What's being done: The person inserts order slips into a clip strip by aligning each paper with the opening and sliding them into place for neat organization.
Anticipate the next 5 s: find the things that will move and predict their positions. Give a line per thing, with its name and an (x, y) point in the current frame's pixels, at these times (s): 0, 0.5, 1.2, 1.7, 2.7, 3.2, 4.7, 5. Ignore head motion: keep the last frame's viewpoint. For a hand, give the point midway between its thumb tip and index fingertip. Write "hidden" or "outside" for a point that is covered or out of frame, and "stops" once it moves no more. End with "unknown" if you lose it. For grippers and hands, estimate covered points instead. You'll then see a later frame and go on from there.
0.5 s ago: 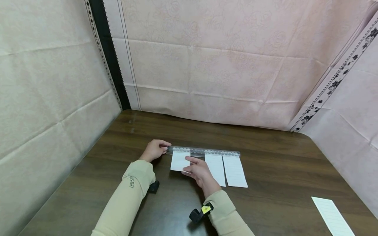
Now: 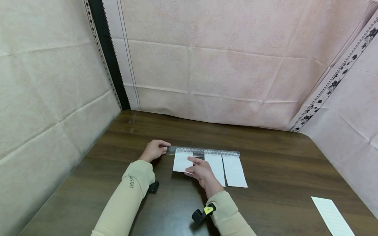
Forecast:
white lined order slip: (183, 163) (186, 163) (190, 163) (192, 164) (195, 165) stops
right hand: (185, 164) (188, 164) (192, 165) (195, 166) (199, 165) (211, 161) (235, 161) (240, 162)

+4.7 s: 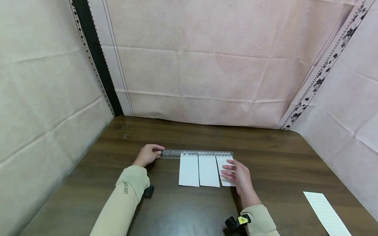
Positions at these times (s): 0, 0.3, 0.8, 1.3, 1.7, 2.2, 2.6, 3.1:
right hand: (229, 161) (233, 162) (241, 163) (249, 164) (255, 166) (264, 170) (278, 175) (296, 180)

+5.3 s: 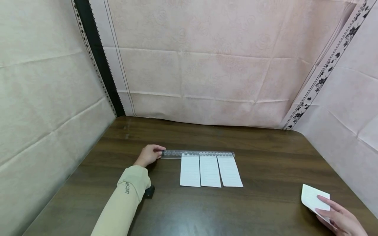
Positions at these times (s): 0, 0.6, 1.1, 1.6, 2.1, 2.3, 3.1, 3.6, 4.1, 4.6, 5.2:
white lined order slip: (314, 203) (294, 192) (279, 184) (268, 177) (258, 172) (255, 170) (239, 165) (230, 165) (221, 164) (210, 163) (197, 163)
right hand: (316, 203) (296, 193) (279, 185) (269, 178) (258, 173) (254, 170) (239, 166) (232, 164) (223, 163) (211, 162) (199, 162)

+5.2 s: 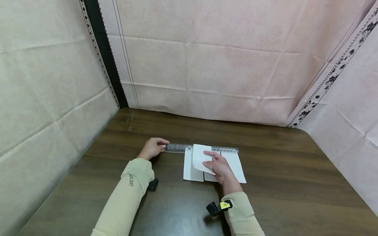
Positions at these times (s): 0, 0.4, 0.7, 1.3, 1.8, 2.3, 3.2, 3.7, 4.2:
white lined order slip: (201, 159) (194, 160) (189, 160) (182, 160) (175, 163) (172, 163) stops
right hand: (202, 158) (195, 157) (190, 157) (182, 158) (175, 160) (172, 159) (174, 155) (178, 160) (178, 159)

